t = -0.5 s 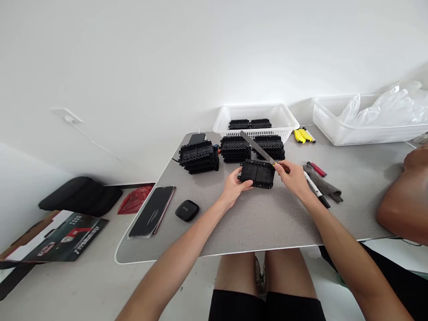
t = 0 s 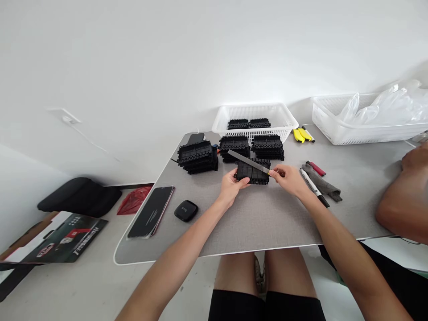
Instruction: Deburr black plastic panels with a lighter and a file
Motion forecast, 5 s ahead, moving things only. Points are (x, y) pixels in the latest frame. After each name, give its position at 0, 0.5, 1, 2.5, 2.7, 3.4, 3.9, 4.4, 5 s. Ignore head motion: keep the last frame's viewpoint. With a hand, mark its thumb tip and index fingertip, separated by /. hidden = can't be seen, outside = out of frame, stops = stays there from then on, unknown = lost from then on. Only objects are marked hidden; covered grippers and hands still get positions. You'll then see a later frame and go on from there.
black plastic panel: (253, 172) (250, 169) (249, 169) (258, 170) (260, 172) (256, 168) (255, 166) (250, 162) (242, 157)
flat metal file with black and yellow handle: (259, 167) (261, 163) (257, 167) (277, 155) (279, 153) (278, 153) (275, 147) (253, 170) (258, 170)
left hand: (251, 179)/(247, 171) (249, 177)/(244, 169) (248, 176)/(243, 169) (248, 177)/(245, 174) (249, 180)/(250, 178) (249, 173)/(243, 166) (248, 173)/(241, 160) (243, 169)/(238, 160) (235, 165)/(231, 158)
right hand: (270, 172)/(273, 178) (272, 171)/(275, 176) (271, 172)/(273, 177) (275, 162)/(274, 167) (273, 167)/(274, 164) (269, 173)/(276, 167) (280, 160)/(277, 165) (265, 177)/(274, 185) (271, 176)/(278, 183)

